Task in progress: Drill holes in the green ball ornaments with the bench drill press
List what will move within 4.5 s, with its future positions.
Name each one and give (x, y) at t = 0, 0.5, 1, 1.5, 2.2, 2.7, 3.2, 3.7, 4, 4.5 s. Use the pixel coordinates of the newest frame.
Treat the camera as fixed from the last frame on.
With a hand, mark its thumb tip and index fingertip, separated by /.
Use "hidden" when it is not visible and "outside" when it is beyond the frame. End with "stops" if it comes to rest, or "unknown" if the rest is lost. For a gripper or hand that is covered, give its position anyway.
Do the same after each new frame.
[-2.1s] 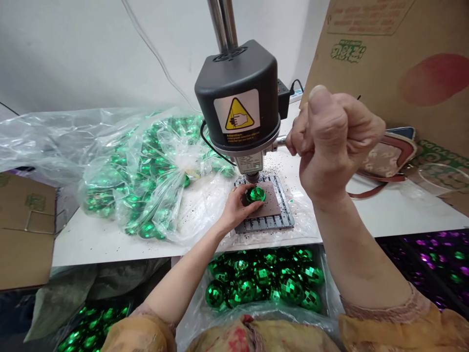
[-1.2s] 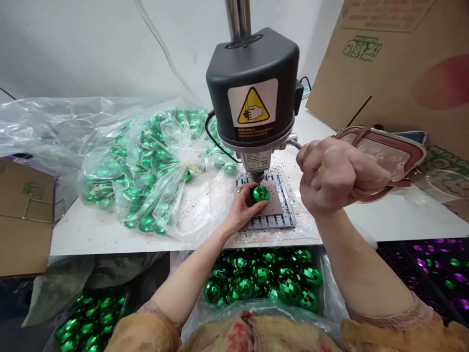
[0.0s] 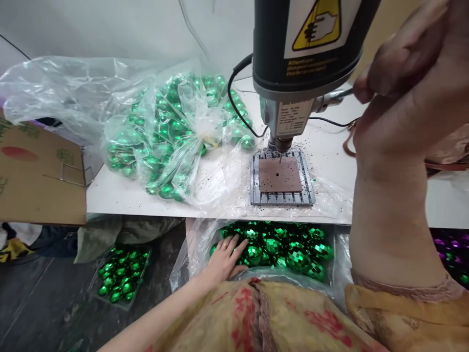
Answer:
green faceted ball ornament: hidden hidden (209, 147) (265, 164) (277, 169) (278, 169) (278, 170) (279, 169) (277, 168) hidden
drill press lever with red knob: (352, 92) (352, 89) (352, 86) (364, 82) (363, 83) (360, 89) (348, 103) (343, 113) (358, 87) (376, 94)
left hand: (246, 264)/(247, 242) (208, 158)/(215, 154) (204, 133)/(210, 134) (269, 167)/(262, 155) (284, 177)/(277, 159) (284, 176)/(276, 159) (285, 176)/(277, 159) (285, 176)/(277, 160) (285, 173)/(275, 158) (279, 261)/(288, 245)

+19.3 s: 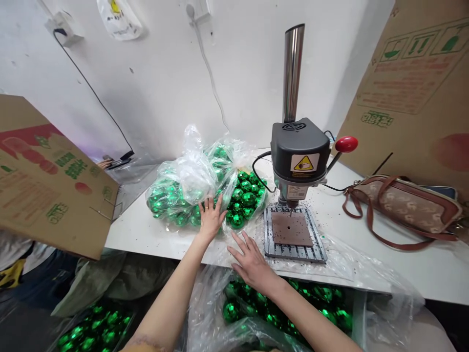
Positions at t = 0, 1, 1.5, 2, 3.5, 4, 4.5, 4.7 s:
green faceted ball ornament: hidden (271, 213) (281, 215) (287, 216) (291, 221) stops
drill press lever with red knob: (337, 156) (337, 156) (338, 154) (339, 151) hidden (335, 178) (331, 179) (329, 180)
left hand: (225, 209)/(221, 195) (265, 204)/(263, 201) (283, 216)/(277, 207) (291, 220)/(285, 207) (297, 228)/(289, 213) stops
right hand: (235, 263)/(228, 247) (365, 223)/(356, 215) unknown

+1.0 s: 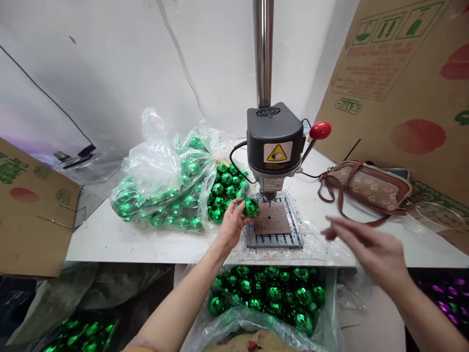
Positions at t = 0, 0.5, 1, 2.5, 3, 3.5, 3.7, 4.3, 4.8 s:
green faceted ball ornament: (251, 207) (261, 208) (267, 208) (270, 212) stops
drill press lever with red knob: (311, 146) (312, 143) (312, 141) hidden (305, 172) (301, 173) (300, 174) (302, 178) (302, 166)
left hand: (243, 199)/(242, 195) (262, 209)/(257, 199) (270, 212)/(265, 199) (276, 219)/(268, 205) stops

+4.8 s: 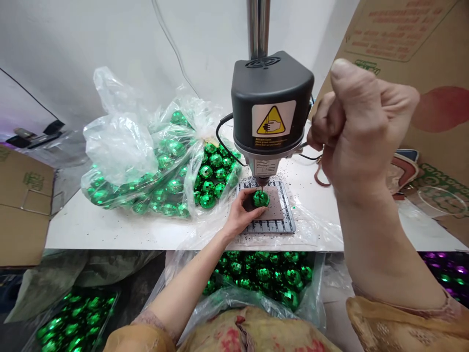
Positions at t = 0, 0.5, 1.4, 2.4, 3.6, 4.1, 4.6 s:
green faceted ball ornament: hidden hidden (240, 196) (257, 197) (262, 199) stops
drill press lever with red knob: (309, 143) (309, 147) (310, 145) (322, 144) (314, 154) (310, 157) (308, 160)
left hand: (266, 207)/(257, 191) (253, 284)/(262, 273) (237, 193)/(238, 187) (262, 205)/(258, 187) (270, 203)/(261, 189) stops
right hand: (335, 62)/(333, 134) (340, 62)/(332, 129) (349, 60)/(337, 130) (351, 50)/(332, 135) (346, 134)/(332, 181) (339, 154)/(330, 188) (322, 172)/(325, 199)

